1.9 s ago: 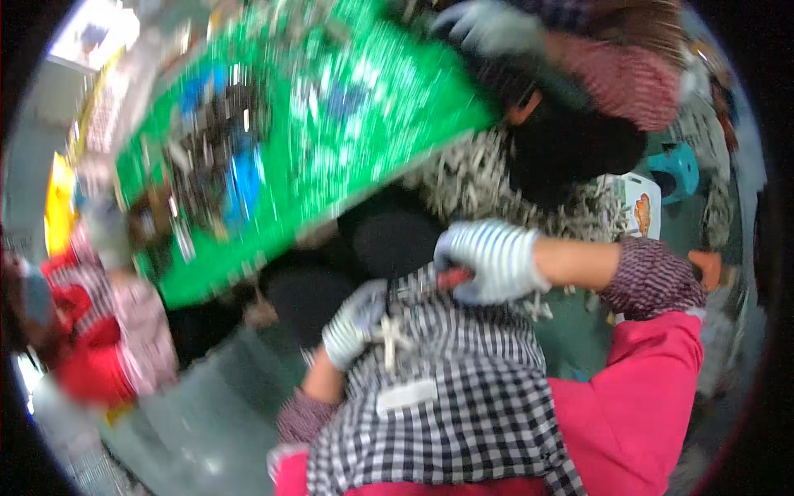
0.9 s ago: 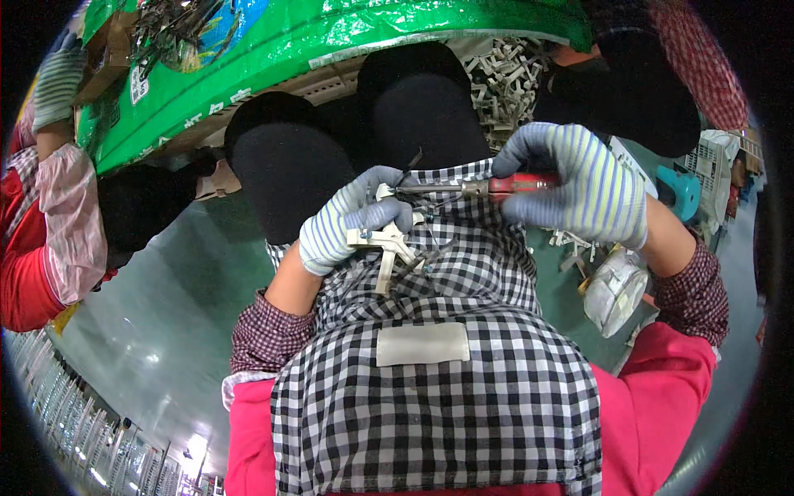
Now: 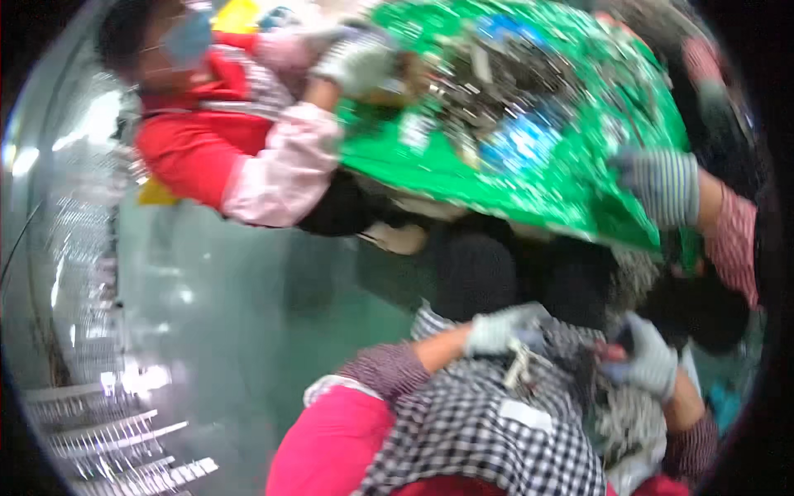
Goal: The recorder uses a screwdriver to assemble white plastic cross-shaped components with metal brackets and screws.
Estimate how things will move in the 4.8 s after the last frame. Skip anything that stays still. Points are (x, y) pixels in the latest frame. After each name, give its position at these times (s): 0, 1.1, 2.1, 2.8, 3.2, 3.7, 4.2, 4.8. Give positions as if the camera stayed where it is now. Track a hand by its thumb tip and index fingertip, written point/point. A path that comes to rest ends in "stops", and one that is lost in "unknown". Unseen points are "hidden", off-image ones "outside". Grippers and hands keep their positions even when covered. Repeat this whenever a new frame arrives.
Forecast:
red-handled screwdriver: (600, 351) (587, 337) (585, 336) (573, 333) (582, 339) (572, 300) (570, 294) (568, 278)
white plastic star component with metal brackets: (520, 361) (512, 355) (511, 354) (509, 357) (509, 359) (503, 306) (528, 291) (536, 294)
left hand: (531, 343)/(547, 321) (537, 330)/(541, 318) (535, 338)/(542, 322) (532, 338)/(540, 322) (531, 342)/(539, 322) (501, 272)/(514, 255) (525, 257)/(540, 243) (532, 256)/(550, 239)
right hand: (600, 356)/(609, 328) (597, 355)/(607, 345) (592, 355)/(593, 331) (597, 354)/(588, 334) (591, 343)/(587, 342) (592, 303)/(594, 294) (553, 298)/(552, 282) (542, 289)/(540, 271)

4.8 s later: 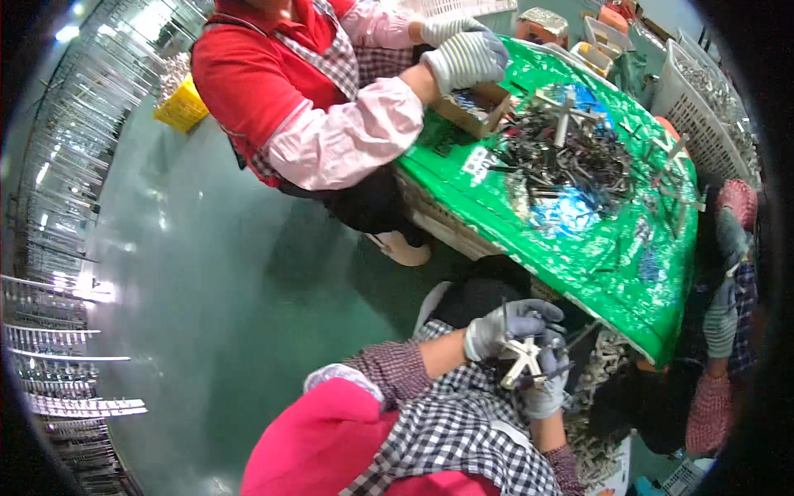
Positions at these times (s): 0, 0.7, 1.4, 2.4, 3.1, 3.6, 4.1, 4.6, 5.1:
red-handled screwdriver: (558, 352) (570, 365) (579, 374) (593, 385) (585, 407) (579, 422) (600, 372) (601, 248) (618, 297)
white plastic star component with metal brackets: (526, 357) (504, 351) (614, 140) (557, 114) stops
white plastic star component: hidden hidden hidden hidden hidden (609, 389) (527, 338) (516, 352) (538, 345)
left hand: (541, 325)/(557, 315) (516, 370)/(531, 339) (659, 196)/(659, 192) (577, 314)/(593, 307) (520, 337)/(535, 332) (549, 360)/(559, 336) (529, 337)/(534, 330) (527, 350)/(534, 331) (553, 343)/(555, 315)
right hand: (533, 355)/(536, 338) (553, 363)/(553, 350) (577, 368)/(569, 351) (587, 376)/(581, 375) (551, 350)/(548, 350) (594, 407)/(598, 403) (574, 361)/(585, 339) (595, 259)/(604, 268) (598, 293)/(600, 292)

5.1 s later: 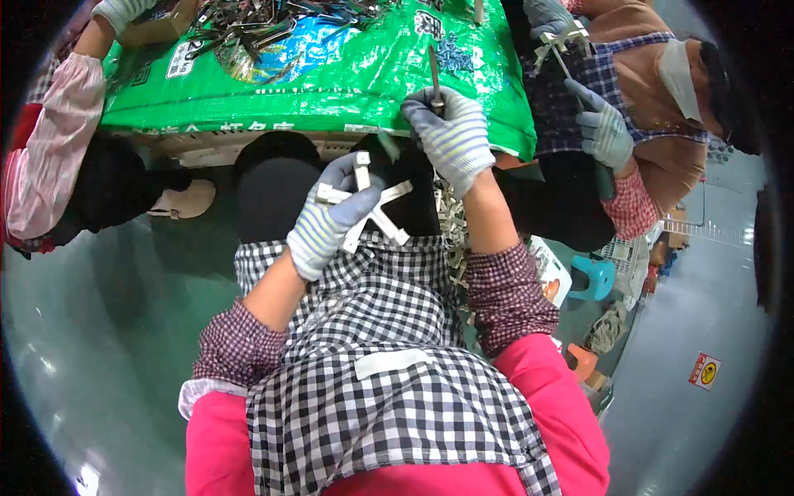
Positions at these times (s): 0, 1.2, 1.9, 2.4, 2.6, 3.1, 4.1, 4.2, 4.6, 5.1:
red-handled screwdriver: (438, 102) (416, 113) (457, 164) (455, 188) (453, 186) (427, 221) (406, 215) (411, 210) (423, 234) (422, 240)
white plastic star component: (365, 205) (376, 172) (382, 224) (389, 251) (389, 248) (378, 290) (357, 294) (360, 293) (374, 291) (375, 298)
thin metal bracket strip: (388, 145) hidden (423, 201) (435, 235) (433, 232) (417, 265) hidden hidden hidden (404, 285)
left hand: (379, 192)/(367, 159) (376, 148)/(390, 123) (394, 209)/(398, 170) (406, 241)/(407, 197) (406, 237)/(407, 195) (374, 312)/(393, 242) (380, 268)/(381, 250) (382, 267)/(382, 250) (396, 263)/(400, 250) (396, 269)/(405, 258)
right hand: (408, 108)/(411, 106) (392, 129)/(384, 113) (422, 181)/(414, 164) (425, 214)/(416, 201) (425, 213)/(414, 200) (407, 254)/(401, 243) (389, 253)/(388, 227) (391, 250)/(391, 222) (400, 270)/(403, 229) (405, 277)/(399, 233)

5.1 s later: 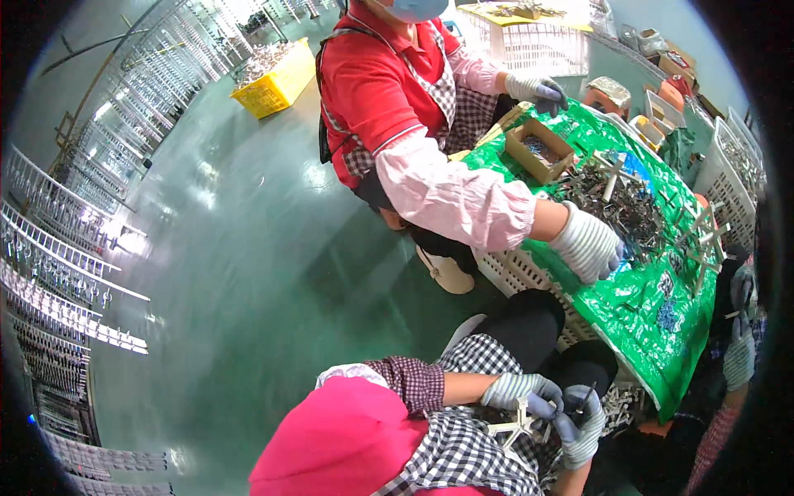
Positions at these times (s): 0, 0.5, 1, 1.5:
red-handled screwdriver: (581, 407) (584, 403) (584, 403) (601, 420)
white plastic star component: (520, 425) (520, 423) (522, 422) (526, 402)
thin metal bracket strip: (548, 425) (552, 419) (552, 419) (553, 393)
left hand: (549, 418)/(557, 417) (545, 417)/(555, 413) (549, 412)/(558, 409) (552, 385)/(560, 380)
right hand: (557, 418)/(571, 397) (556, 411)/(572, 392) (563, 414)/(577, 394) (588, 408)/(607, 394)

